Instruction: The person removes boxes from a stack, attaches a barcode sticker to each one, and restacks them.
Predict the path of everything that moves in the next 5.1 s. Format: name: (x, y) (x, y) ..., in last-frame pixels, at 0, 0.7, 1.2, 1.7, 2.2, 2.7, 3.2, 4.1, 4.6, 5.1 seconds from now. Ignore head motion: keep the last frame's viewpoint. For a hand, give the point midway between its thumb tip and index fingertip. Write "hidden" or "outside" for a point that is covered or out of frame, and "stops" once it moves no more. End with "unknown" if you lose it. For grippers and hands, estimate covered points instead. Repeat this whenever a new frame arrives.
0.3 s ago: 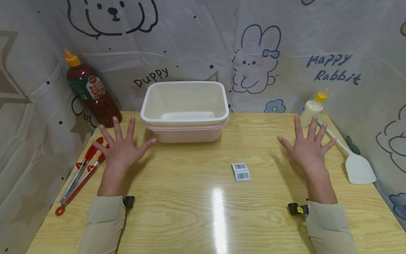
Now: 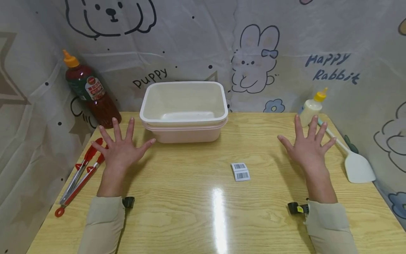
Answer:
white plastic box: (184, 104) (184, 104) (184, 104) (184, 104) (184, 104) (184, 104) (184, 104) (195, 100) (193, 99) (195, 84)
left hand: (143, 129) (139, 127) (152, 119) (161, 120) (166, 120) (170, 119) (175, 114) (166, 106) (163, 104) (161, 83)
right hand: (286, 125) (272, 133) (249, 154) (237, 162) (235, 162) (239, 132) (240, 106) (232, 104) (230, 101) (237, 78)

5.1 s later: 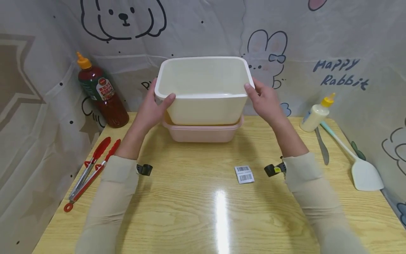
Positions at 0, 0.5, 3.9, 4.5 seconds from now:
white plastic box: (204, 89) (232, 72) (283, 115) (282, 114)
left hand: (169, 85) (190, 69) (243, 111) (190, 103)
right hand: (244, 81) (278, 61) (322, 109) (330, 104)

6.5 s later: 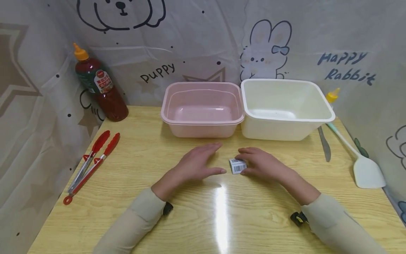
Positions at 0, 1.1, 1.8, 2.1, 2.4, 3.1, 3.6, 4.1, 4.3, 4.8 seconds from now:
light blue sticker backing sheet: (238, 166) (220, 156) (219, 157) (219, 163) (219, 167) (212, 181) stops
white barcode sticker: (237, 162) (219, 154) (218, 154) (220, 154) (225, 148) (225, 146) (220, 145) (207, 141) (206, 140) (203, 136)
left hand: (223, 156) (216, 154) (214, 154) (213, 158) (213, 162) (209, 158) (211, 144) (202, 142) (200, 141) (197, 137)
right hand: (237, 164) (221, 154) (220, 150) (221, 151) (226, 145) (227, 143) (221, 141) (214, 138) (213, 137) (210, 136)

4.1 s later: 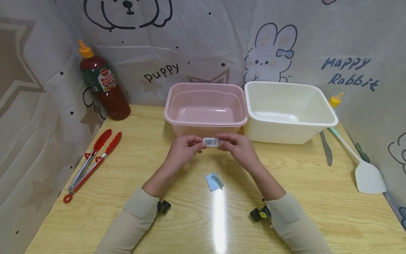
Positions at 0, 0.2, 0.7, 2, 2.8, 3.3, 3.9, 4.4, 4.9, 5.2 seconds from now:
white barcode sticker: (211, 143) (209, 141) (206, 137) (201, 134) (200, 133) (201, 133) (199, 135) (197, 133) (200, 130) (202, 130)
left hand: (205, 143) (203, 142) (200, 138) (197, 136) (196, 135) (195, 136) (193, 137) (192, 136) (195, 132) (196, 131)
right hand: (217, 139) (216, 138) (213, 137) (207, 136) (208, 136) (209, 136) (206, 137) (204, 136) (207, 133) (209, 133)

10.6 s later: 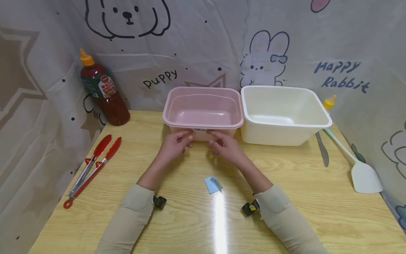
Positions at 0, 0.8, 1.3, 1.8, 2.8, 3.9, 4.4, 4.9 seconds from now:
light blue sticker backing sheet: (213, 185) (213, 185) (213, 185) (214, 184) (222, 159) (227, 144) (223, 146) (224, 151)
white barcode sticker: hidden hidden hidden hidden hidden (225, 139) (222, 143) (225, 147)
left hand: (194, 133) (186, 140) (194, 150) (205, 162) (215, 154) (219, 147) (220, 145) (223, 148)
right hand: (207, 136) (223, 144) (226, 158) (217, 176) (226, 155) (230, 140) (224, 143) (226, 145)

